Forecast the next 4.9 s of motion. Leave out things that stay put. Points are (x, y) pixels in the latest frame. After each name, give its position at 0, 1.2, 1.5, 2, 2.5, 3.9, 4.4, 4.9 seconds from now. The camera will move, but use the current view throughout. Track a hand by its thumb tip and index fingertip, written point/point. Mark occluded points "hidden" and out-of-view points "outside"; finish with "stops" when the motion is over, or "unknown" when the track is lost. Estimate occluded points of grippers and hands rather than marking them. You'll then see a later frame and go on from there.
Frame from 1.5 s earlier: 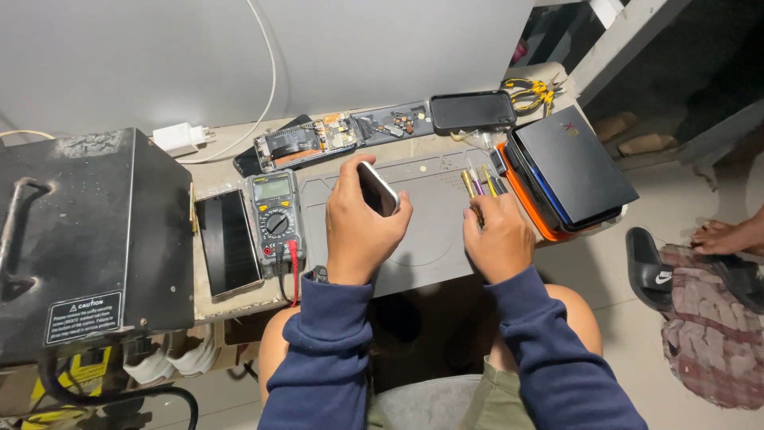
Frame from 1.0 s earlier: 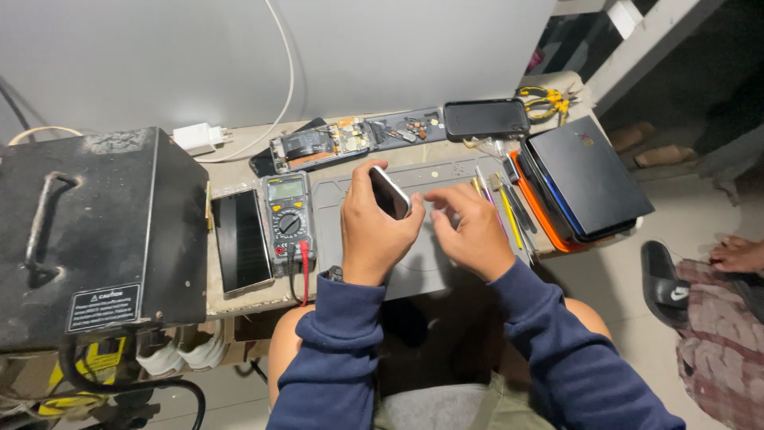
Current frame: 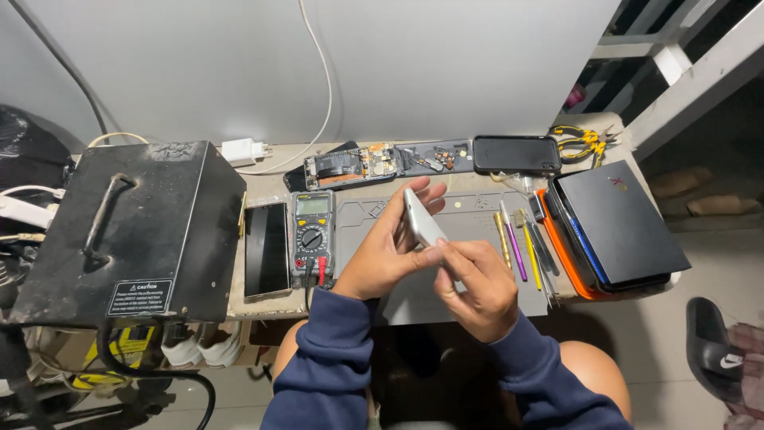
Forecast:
silver-edged smartphone with black screen: (427, 229) (424, 247) (423, 251) (433, 266) (446, 262) stops
black box with logo: (621, 222) (621, 222) (621, 222) (621, 222) (611, 210) (549, 152) (506, 154) (503, 154)
left hand: (445, 258)/(422, 179) (424, 215)/(422, 213) (441, 226)/(409, 205) (459, 260)/(422, 211) (465, 275)/(435, 222) (462, 273)/(437, 233) stops
right hand: (446, 258)/(436, 242) (446, 245)/(440, 234) (441, 251)/(437, 243) (558, 224)/(553, 216) (594, 254)/(631, 218) (559, 191)/(561, 131) (532, 178)/(504, 138) (538, 176)/(500, 140)

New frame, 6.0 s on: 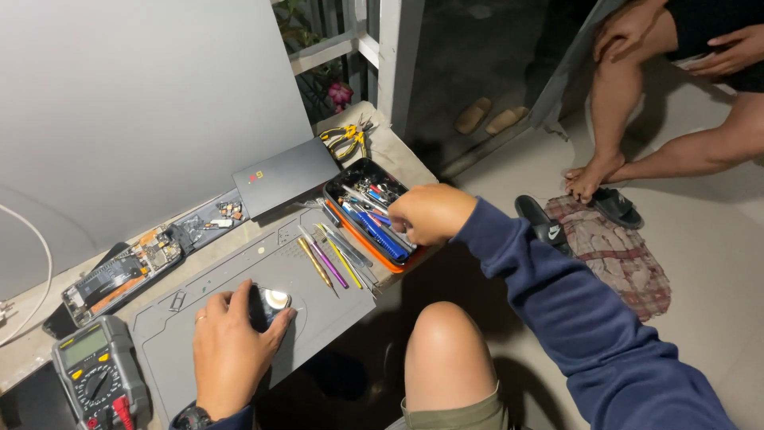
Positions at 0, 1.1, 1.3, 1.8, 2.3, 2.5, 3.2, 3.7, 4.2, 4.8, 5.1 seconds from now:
silver-edged smartphone with black screen: (265, 313) (234, 363) (234, 363) (234, 363) (255, 325) (259, 323) (256, 326) (266, 333) stops
clear suction cup with ring: hidden (247, 292) (248, 289) (250, 299) (270, 299) (266, 302) (266, 302) (265, 303) stops
left hand: (288, 313)/(247, 283) (243, 285)/(245, 299) (240, 288)/(256, 312) (248, 304)/(240, 287) (271, 336)/(232, 302) (278, 336)/(236, 305) (276, 334)/(239, 302) (268, 314)/(257, 299) (262, 311)/(257, 300) (244, 313)/(241, 291) (246, 313)/(242, 290)
right hand: (415, 228)/(404, 232) (250, 307)/(231, 281) (250, 324)/(232, 291) (253, 311)/(241, 297) (281, 289)/(271, 286) (277, 294)/(268, 292) (277, 297)/(265, 293) (270, 293)/(256, 295) (265, 298)/(251, 295) stops

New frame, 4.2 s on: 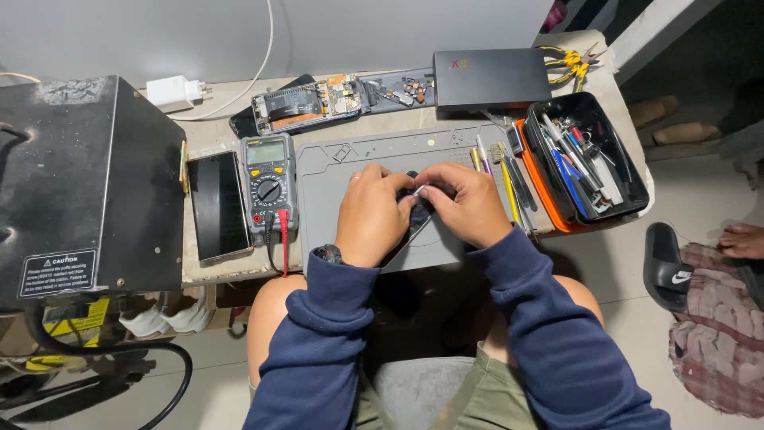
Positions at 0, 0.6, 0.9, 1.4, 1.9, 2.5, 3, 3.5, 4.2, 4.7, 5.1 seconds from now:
left hand: (410, 200)/(409, 188) (394, 194)/(398, 172) (395, 195)/(399, 172) (395, 195)/(399, 173) (395, 195)/(399, 173) (398, 195)/(404, 178) (407, 185)/(400, 175) (405, 186)/(400, 175) (405, 197)/(400, 174) stops
right hand: (423, 189)/(415, 180) (420, 191)/(409, 179) (421, 191)/(410, 176) (421, 194)/(412, 182) (423, 195)/(413, 188) (444, 187)/(433, 177) (427, 205)/(419, 187) (428, 204)/(417, 189) (433, 209)/(435, 200) (423, 196)/(429, 194) (422, 196)/(429, 190)

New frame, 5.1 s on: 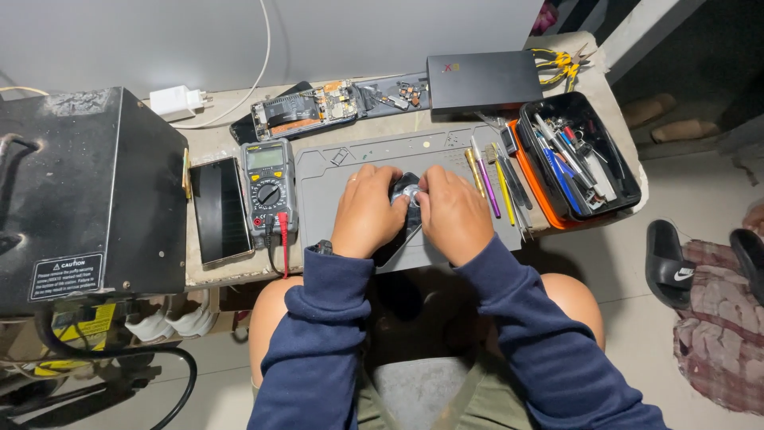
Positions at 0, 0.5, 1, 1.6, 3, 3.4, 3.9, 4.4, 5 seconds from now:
silver-edged smartphone with black screen: (401, 227) (407, 213) (414, 211) (415, 208) (405, 214) (403, 215) (404, 215) (410, 208) (423, 204)
clear suction cup with ring: (411, 193) (409, 191) (416, 194) (416, 190) (422, 206) (421, 206) (422, 206) (426, 201) (432, 199)
purple craft knife: (486, 180) (486, 180) (486, 180) (486, 180) (500, 166) (507, 172) (513, 178) (521, 187) (533, 187)
gold precision screwdriver: (475, 174) (475, 174) (475, 174) (475, 174) (475, 174) (475, 174) (496, 168) stops
left hand: (404, 199)/(396, 176) (414, 208)/(409, 185) (412, 194)/(408, 194) (417, 199)/(406, 202) (417, 233)/(410, 217) (418, 234)/(410, 218) (425, 232)/(409, 215) (432, 226)/(415, 213) (438, 225)/(417, 213)
right hand: (419, 197)/(426, 191) (417, 184)/(418, 177) (438, 200)/(437, 181) (427, 218)/(430, 184) (480, 176)/(486, 176) (480, 187)/(491, 177) (475, 181)/(484, 157) (470, 191)/(463, 167) (460, 194)/(459, 165)

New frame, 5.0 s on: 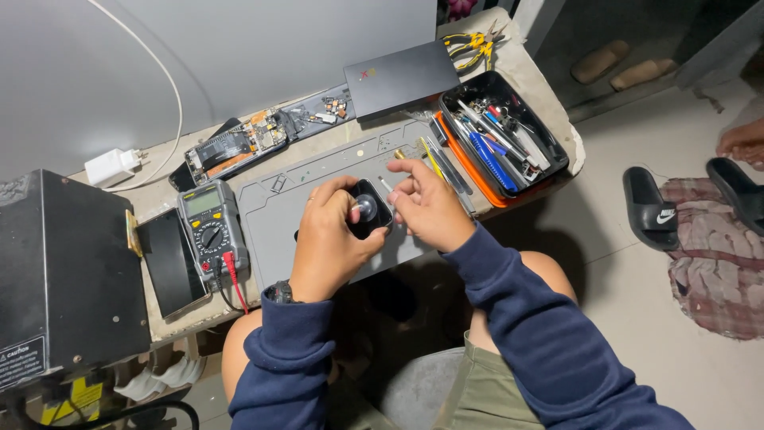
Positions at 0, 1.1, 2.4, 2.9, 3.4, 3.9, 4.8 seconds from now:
silver-edged smartphone with black screen: (358, 215) (361, 213) (335, 204) (339, 206) (341, 210) (343, 214) (321, 187)
clear suction cup with ring: (364, 209) (364, 207) (311, 187) (313, 184) hidden hidden (311, 182)
purple craft knife: (393, 195) (411, 189) (379, 214) (379, 213) (378, 214) (379, 213) (372, 213)
left hand: (379, 231)/(353, 225) (379, 229)/(349, 224) (344, 185)/(304, 203) (338, 182)/(302, 200) (333, 181)/(304, 199) (334, 180)/(308, 198) (344, 187)/(306, 209)
right hand: (396, 196)/(391, 168) (385, 194)/(382, 174) (353, 217)/(352, 200) (352, 218)/(353, 201) (348, 217)/(351, 202) (347, 217)/(351, 201) (352, 213)/(350, 205)

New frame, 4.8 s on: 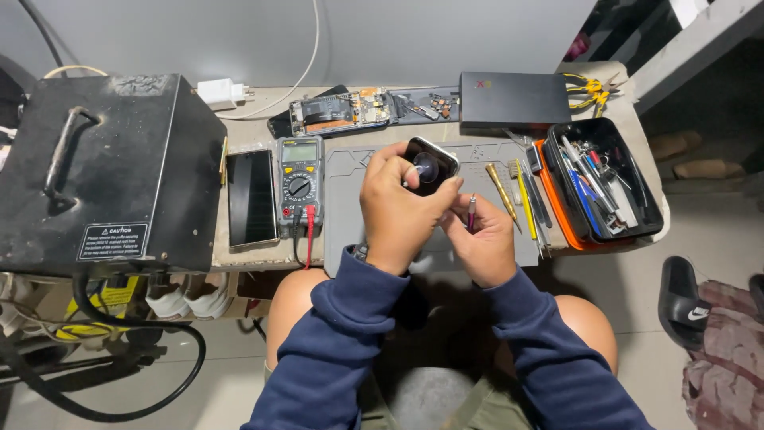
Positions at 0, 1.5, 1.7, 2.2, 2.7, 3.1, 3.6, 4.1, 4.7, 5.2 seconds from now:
silver-edged smartphone with black screen: (425, 177) (434, 208) (434, 211) (435, 211) (434, 211) (433, 212) (445, 193) (442, 192) (446, 187) (429, 185)
clear suction cup with ring: (424, 168) (435, 178) (442, 185) (442, 185) (442, 185) (445, 187) (445, 187) (443, 186) (450, 180) (430, 177)
purple craft knife: (472, 216) (497, 207) (496, 209) (497, 209) (497, 209) (498, 209) (502, 206) (502, 208) (507, 210) (467, 201)
left hand: (452, 183)/(411, 192) (455, 179)/(428, 196) (435, 160)/(437, 192) (424, 171)/(439, 192) (421, 173)/(439, 189) (439, 183)/(442, 192) (458, 220)/(431, 196) (457, 217)/(429, 198) (458, 210)/(434, 197) (436, 207)/(415, 192)
right hand: (440, 210)/(441, 202) (474, 194)/(472, 188) (471, 196)/(470, 188) (471, 199)/(470, 188) (472, 200)/(470, 188) (471, 200)/(471, 188) (474, 204)/(476, 192) (466, 204)/(471, 189) (469, 205)/(476, 190) (471, 207)/(465, 185)

